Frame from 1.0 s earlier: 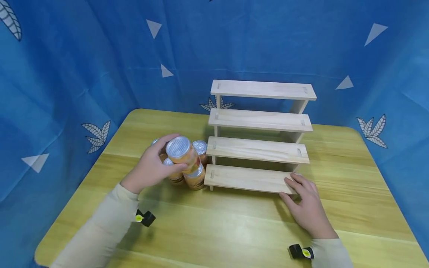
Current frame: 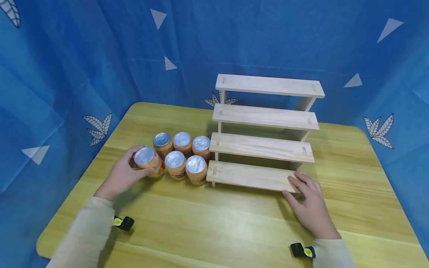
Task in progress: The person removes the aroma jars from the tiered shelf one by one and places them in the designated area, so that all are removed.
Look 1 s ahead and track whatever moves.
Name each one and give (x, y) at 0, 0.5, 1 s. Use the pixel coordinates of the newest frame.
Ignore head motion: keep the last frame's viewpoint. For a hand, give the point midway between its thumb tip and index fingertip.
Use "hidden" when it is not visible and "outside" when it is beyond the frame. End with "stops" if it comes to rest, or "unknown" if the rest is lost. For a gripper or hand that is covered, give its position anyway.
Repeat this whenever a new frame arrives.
left hand: (151, 156) (160, 157) (160, 157)

